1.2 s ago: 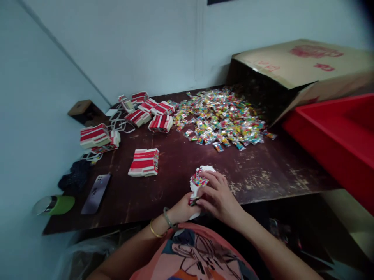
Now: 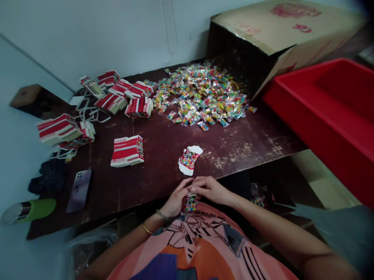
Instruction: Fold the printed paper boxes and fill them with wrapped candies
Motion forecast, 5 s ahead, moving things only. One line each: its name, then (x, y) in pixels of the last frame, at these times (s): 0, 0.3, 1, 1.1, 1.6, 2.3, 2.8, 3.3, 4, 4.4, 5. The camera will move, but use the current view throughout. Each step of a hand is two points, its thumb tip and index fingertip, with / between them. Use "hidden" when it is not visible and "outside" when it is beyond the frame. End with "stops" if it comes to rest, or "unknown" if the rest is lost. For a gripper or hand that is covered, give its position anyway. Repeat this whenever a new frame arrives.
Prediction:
colorful printed candy box: (191, 201) (189, 200) (175, 188) (162, 170) (194, 168) (196, 180) (198, 180) (207, 186) hidden hidden hidden
colorful printed candy box: (190, 159) (190, 159) (190, 159) (190, 159) (190, 159) (190, 159) (190, 159) (190, 159) (198, 165) (200, 180) (197, 186)
clear-wrapped candy packet: (203, 126) (203, 126) (201, 126) (207, 138) (204, 157) hidden hidden hidden hidden hidden hidden
left hand: (191, 192)/(194, 180) (188, 197)/(191, 177) (171, 189)/(170, 185) (164, 174)/(162, 171) (197, 178)/(196, 168) (197, 174)/(203, 175) (201, 182)/(206, 176) (209, 183)/(214, 178) (197, 168)/(196, 166) (203, 180)/(204, 175) (204, 184)/(198, 179)
right hand: (192, 190)/(192, 195) (190, 190)/(185, 190) (203, 137)/(201, 130) (205, 151)/(205, 141) (206, 163)/(207, 161) (199, 175)/(195, 166) (202, 175)/(197, 171) (217, 180)/(211, 174) (198, 164)/(197, 154) (200, 173)/(199, 169) (203, 181)/(203, 179)

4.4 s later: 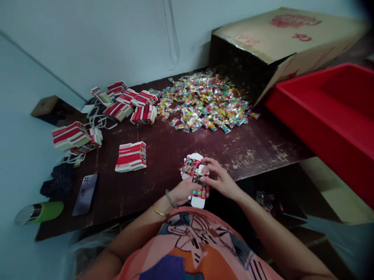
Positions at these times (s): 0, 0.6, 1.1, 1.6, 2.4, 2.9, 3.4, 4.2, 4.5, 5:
colorful printed candy box: (200, 187) (197, 192) (194, 211) (188, 211) (176, 201) (196, 178) (192, 183) (191, 182) (197, 193) hidden
clear-wrapped candy packet: hidden hidden hidden hidden (222, 128) (210, 183) hidden hidden hidden hidden
left hand: (204, 187)/(204, 182) (204, 191)/(199, 186) (197, 200)/(198, 199) (190, 201)/(195, 184) (171, 205)/(176, 201) (199, 187)/(200, 172) (195, 181)/(201, 178) (197, 183)/(204, 176) (203, 188)/(209, 182) (188, 170)/(186, 174)
right hand: (200, 180)/(200, 176) (203, 188)/(203, 186) (197, 205)/(197, 200) (191, 198)/(188, 201) (221, 140)/(221, 131) (217, 183)/(213, 178) (204, 174)/(201, 173) (200, 178)/(194, 175) (208, 185)/(202, 179) (220, 178)/(217, 169)

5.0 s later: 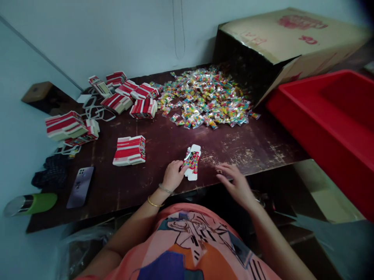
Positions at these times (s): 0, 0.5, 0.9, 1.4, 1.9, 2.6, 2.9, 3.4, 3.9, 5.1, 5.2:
colorful printed candy box: (192, 162) (185, 174) (192, 182) (200, 191) (197, 197) (193, 203) (192, 204) (190, 202) (173, 199) (187, 182) (183, 182)
clear-wrapped candy packet: hidden hidden hidden hidden hidden hidden hidden hidden (228, 129) (188, 166) (185, 169)
left hand: (188, 166)/(185, 170) (189, 173)/(192, 168) (200, 188)/(198, 187) (210, 196)/(206, 196) (201, 196)/(195, 184) (196, 192)/(199, 185) (193, 199)/(197, 183) (193, 198)/(195, 184) (171, 205)/(174, 200) (193, 189)/(195, 177) (192, 189)/(193, 177)
right hand: (221, 175)/(217, 166) (192, 170)/(189, 164) (192, 181)/(194, 178) (205, 189)/(203, 192) (206, 187)/(206, 184) (194, 190)/(196, 199) (196, 196)/(189, 194) (196, 194)/(191, 193) (226, 133)/(227, 128) (190, 169)/(190, 169) (189, 169)/(188, 170)

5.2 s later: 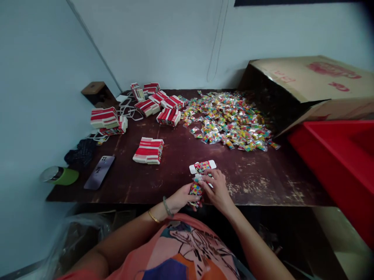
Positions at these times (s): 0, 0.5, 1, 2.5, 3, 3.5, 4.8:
colorful printed candy box: (196, 191) (196, 188) (203, 194) hidden hidden hidden hidden
colorful printed candy box: (203, 166) (203, 166) (203, 166) (199, 173) (210, 177) (197, 190) (203, 209)
left hand: (202, 201)/(203, 190) (202, 195)/(202, 187) (203, 190)/(207, 191) (194, 172)/(196, 168) (197, 180)/(197, 167) (204, 194)/(205, 192) (210, 204)/(206, 194)
right hand: (202, 180)/(200, 181) (203, 185)/(195, 184) (203, 192)/(199, 187) (209, 178)/(203, 170) (219, 175)/(220, 172) (205, 191)/(203, 188) (221, 204)/(221, 197)

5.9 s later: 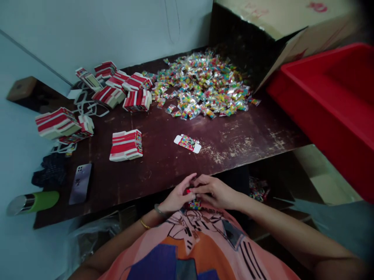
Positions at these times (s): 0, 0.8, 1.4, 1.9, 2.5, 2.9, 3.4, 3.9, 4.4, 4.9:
colorful printed candy box: (192, 198) (191, 161) (191, 170) (190, 169) (188, 170) (185, 167) (194, 173) hidden hidden hidden
colorful printed candy box: (188, 143) (188, 143) (188, 143) (188, 143) (188, 143) (188, 143) (188, 143) (193, 147) (192, 172) (193, 188)
left hand: (196, 197)/(198, 175) (195, 164)/(195, 159) (197, 170)/(198, 164) (189, 160)/(198, 163) (190, 165)/(196, 165) (189, 168)/(195, 162) (198, 168)/(205, 168) (189, 153)/(185, 150) (186, 176)/(190, 187) (199, 196)/(200, 192)
right hand: (198, 195)/(189, 194) (210, 172)/(208, 158) (195, 163)/(190, 159) (199, 163)/(194, 158) (190, 168)/(184, 165) (189, 161)/(185, 159) (204, 167)/(198, 162) (220, 164)/(217, 162) (199, 184)/(191, 171) (194, 181)/(193, 178)

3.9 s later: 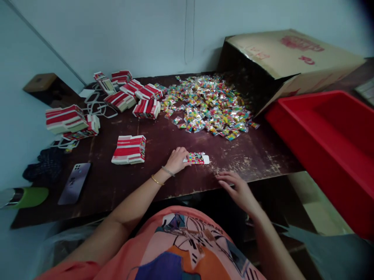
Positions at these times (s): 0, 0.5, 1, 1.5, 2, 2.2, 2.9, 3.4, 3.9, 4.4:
colorful printed candy box: (196, 159) (193, 184) (193, 199) (194, 201) (188, 200) (188, 202) (184, 207) (178, 204) (180, 169) (188, 187)
clear-wrapped candy packet: hidden hidden hidden hidden hidden hidden hidden (226, 133) (200, 186) hidden
left hand: (191, 163)/(188, 160) (187, 186)/(190, 199) (199, 209)/(200, 205) (203, 202)/(198, 201) (192, 196)/(186, 186) (191, 200)/(187, 191) (184, 202)/(190, 186) (180, 203)/(186, 194) (181, 174)/(181, 170) (194, 194)/(193, 180)
right hand: (222, 179)/(218, 176) (199, 196)/(193, 182) (196, 193)/(195, 190) (200, 191)/(199, 185) (192, 191)/(188, 187) (194, 192)/(189, 190) (187, 196)/(183, 197) (220, 142)/(220, 137) (203, 188)/(198, 183) (194, 176)/(192, 176)

